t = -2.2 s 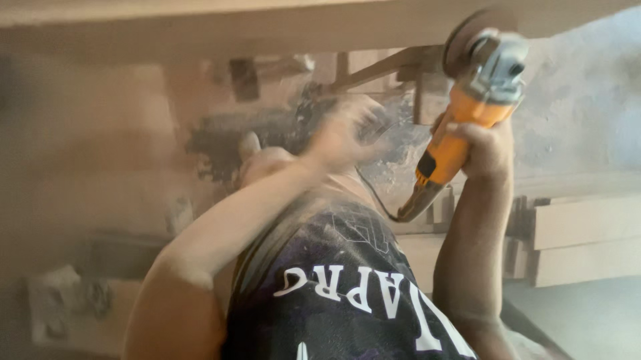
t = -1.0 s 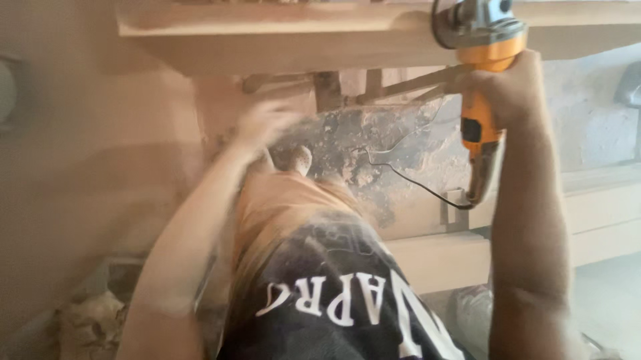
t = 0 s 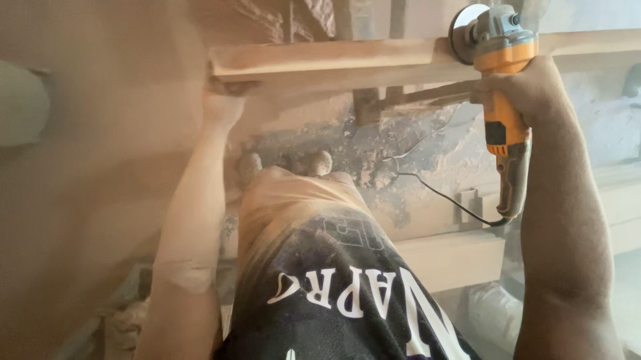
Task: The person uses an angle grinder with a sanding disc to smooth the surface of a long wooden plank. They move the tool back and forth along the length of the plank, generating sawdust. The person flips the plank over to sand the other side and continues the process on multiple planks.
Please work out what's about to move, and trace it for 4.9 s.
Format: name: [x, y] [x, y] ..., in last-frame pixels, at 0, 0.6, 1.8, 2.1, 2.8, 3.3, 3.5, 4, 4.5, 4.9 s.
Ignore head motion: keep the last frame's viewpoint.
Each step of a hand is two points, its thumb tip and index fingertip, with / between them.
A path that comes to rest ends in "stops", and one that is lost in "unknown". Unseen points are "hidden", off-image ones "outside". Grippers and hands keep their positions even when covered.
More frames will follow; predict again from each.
orange angle grinder: [506, 100] [455, 99] [362, 96] [380, 97] [495, 102] [487, 93] [476, 94] [440, 91] [386, 86] [385, 93]
long reddish wooden plank: [451, 58] [489, 53] [457, 59] [473, 48] [435, 45] [429, 44] [432, 51] [488, 39] [471, 36] [485, 37]
left hand: [237, 74]/[226, 52] [284, 83]/[274, 50] [303, 75]/[304, 54] [295, 73]/[293, 49] [254, 81]/[243, 53] [261, 81]/[249, 54] [276, 80]/[268, 52] [299, 74]/[291, 45] [308, 70]/[304, 44] [294, 68]/[295, 47]
right hand: [487, 86]/[490, 75] [433, 95]/[441, 82] [342, 101]/[354, 84] [361, 100]/[367, 88] [473, 91]/[482, 80] [463, 79]/[474, 66] [454, 85]/[465, 72] [413, 82]/[424, 68] [360, 85]/[377, 66] [364, 94]/[381, 79]

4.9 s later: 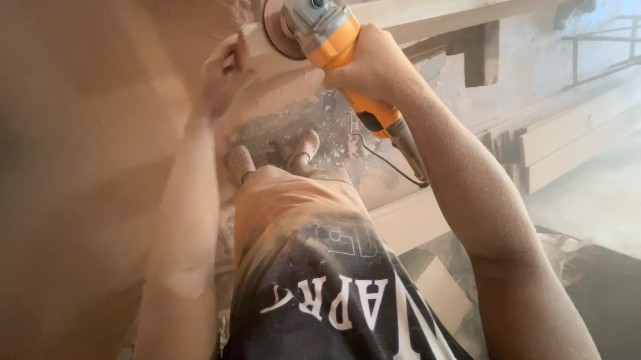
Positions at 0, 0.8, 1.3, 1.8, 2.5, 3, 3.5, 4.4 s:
orange angle grinder: [353, 78] [497, 81] [566, 53] [519, 49] [478, 49] [442, 49] [467, 53] [614, 31]
long reddish wooden plank: [451, 14] [386, 34] [352, 40] [346, 37] [376, 18] [371, 26] [364, 18] [325, 31]
left hand: [251, 65]/[247, 42] [97, 21]/[102, 44] [63, 32]/[74, 44] [60, 54]/[72, 58] [120, 22]/[135, 49] [147, 10]/[149, 32] outside [195, 47]/[201, 42]
right hand: [330, 83]/[345, 63] [464, 75]/[471, 54] [541, 38]/[552, 20] [491, 39]/[501, 14] [451, 44]/[459, 20] [412, 46]/[420, 18] [446, 52]/[459, 35] [588, 17]/outside

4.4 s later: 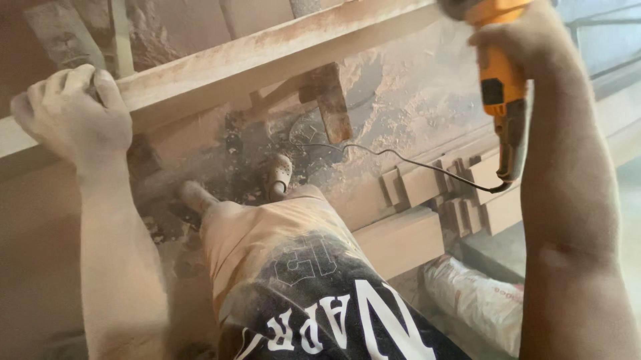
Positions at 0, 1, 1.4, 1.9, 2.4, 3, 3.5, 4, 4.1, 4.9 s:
orange angle grinder: [501, 55] [470, 54] [456, 57] [436, 59] [404, 67] [466, 74] [504, 58] [520, 60] [516, 60] [463, 72]
long reddish wooden plank: [235, 68] [241, 71] [253, 65] [273, 58] [285, 56] [271, 78] [256, 78] [255, 81] [259, 80] [298, 69]
left hand: [90, 95]/[99, 88] [121, 79]/[125, 71] [169, 60]/[146, 35] [217, 39]/[166, 5] [211, 22]/outside [219, 48]/[186, 1] [239, 53]/[219, 41] [234, 54]/[208, 33] [238, 55]/[212, 29] [283, 44]/[254, 20]
right hand: [475, 44]/[487, 24] [440, 43]/[454, 22] [426, 48]/[443, 26] [406, 58]/[413, 35] [380, 68]/[394, 46] [441, 76]/[450, 54] [474, 56]/[485, 36] [493, 51]/[506, 35] [488, 51]/[503, 34] [436, 72]/[441, 51]

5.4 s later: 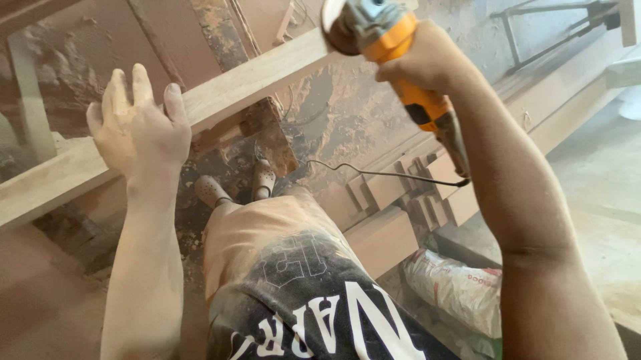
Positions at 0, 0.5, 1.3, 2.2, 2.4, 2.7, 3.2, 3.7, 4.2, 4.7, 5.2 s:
orange angle grinder: [408, 75] [456, 61] [375, 77] [472, 111] [473, 117] [430, 138] [405, 146] [391, 141] [362, 132] [304, 145] [240, 169]
long reddish wooden plank: [195, 108] [191, 114] [177, 108] [98, 158] [141, 184] [148, 202] [167, 178] [173, 165] [143, 152] [205, 113] [205, 113]
left hand: [166, 91]/[137, 72] [161, 97]/[132, 77] [132, 81]/[118, 46] [36, 153]/[45, 157] [103, 199]/[107, 194] [166, 240]/[183, 220] [180, 225]/[189, 209] [162, 223]/[177, 201] [133, 206]/[171, 205] [282, 209]/[271, 193] [284, 199]/[262, 181]
right hand: [380, 77]/[388, 56] [429, 54]/[440, 38] [351, 82]/[357, 55] [457, 112]/[456, 92] [462, 126]/[457, 112] [423, 139]/[414, 116] [394, 148]/[390, 128] [378, 138]/[374, 124] [351, 134]/[345, 117] [286, 146]/[289, 136] [215, 181]/[221, 166]

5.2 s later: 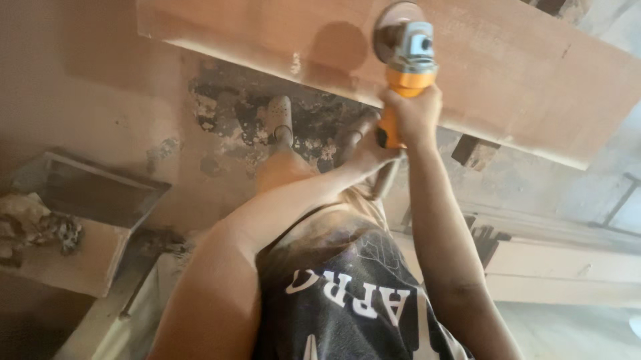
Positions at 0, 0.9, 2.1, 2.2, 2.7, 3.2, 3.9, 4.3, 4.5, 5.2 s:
orange angle grinder: [405, 100] [373, 107] [415, 111] [407, 107] [334, 88] [352, 97] [472, 164] [464, 149] [465, 141] [425, 119]
long reddish wooden plank: [401, 55] [401, 55] [401, 55] [401, 55] [401, 55] [401, 55] [430, 17] [447, 15] [462, 26] [461, 71]
left hand: [409, 155]/[398, 124] [375, 154]/[373, 140] [402, 124]/[403, 143] [395, 122]/[393, 145] [323, 109]/[341, 122] [341, 111]/[358, 119] outside outside outside [409, 130]/[411, 139]
right hand: [387, 92]/[398, 84] [368, 111]/[376, 95] [404, 108]/[404, 102] [393, 106]/[393, 101] [318, 97]/[324, 87] [342, 103]/[349, 88] [459, 162]/[461, 152] [452, 148]/[453, 136] [452, 141]/[450, 129] [416, 115]/[415, 106]

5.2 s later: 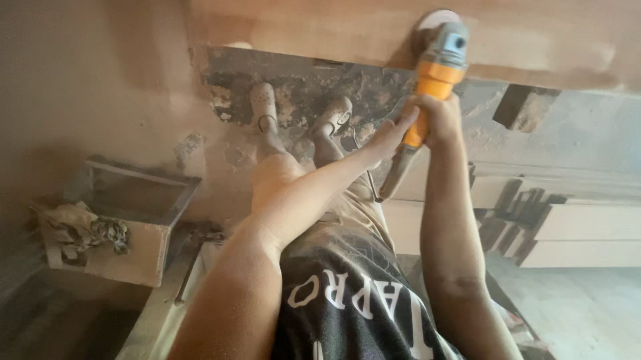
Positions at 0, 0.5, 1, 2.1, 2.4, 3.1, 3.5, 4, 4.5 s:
orange angle grinder: [430, 98] [344, 85] [318, 81] [360, 109] [405, 123] [420, 116] [387, 112] [398, 129] [420, 160]
left hand: [414, 112]/[418, 120] [335, 97]/[348, 113] [308, 94]/[328, 108] [345, 118]/[361, 125] [394, 127]/[393, 131] [407, 119]/[414, 133] [378, 176]/[375, 176] [377, 197]/[376, 192] [354, 235]/[354, 234]
right hand: [419, 96]/[416, 86] [329, 87]/[329, 80] [299, 88]/[304, 77] [350, 115]/[355, 106] [395, 122]/[396, 117] [409, 117]/[412, 111] [378, 117]/[383, 108] [388, 134]/[393, 118] [428, 163]/[415, 137]

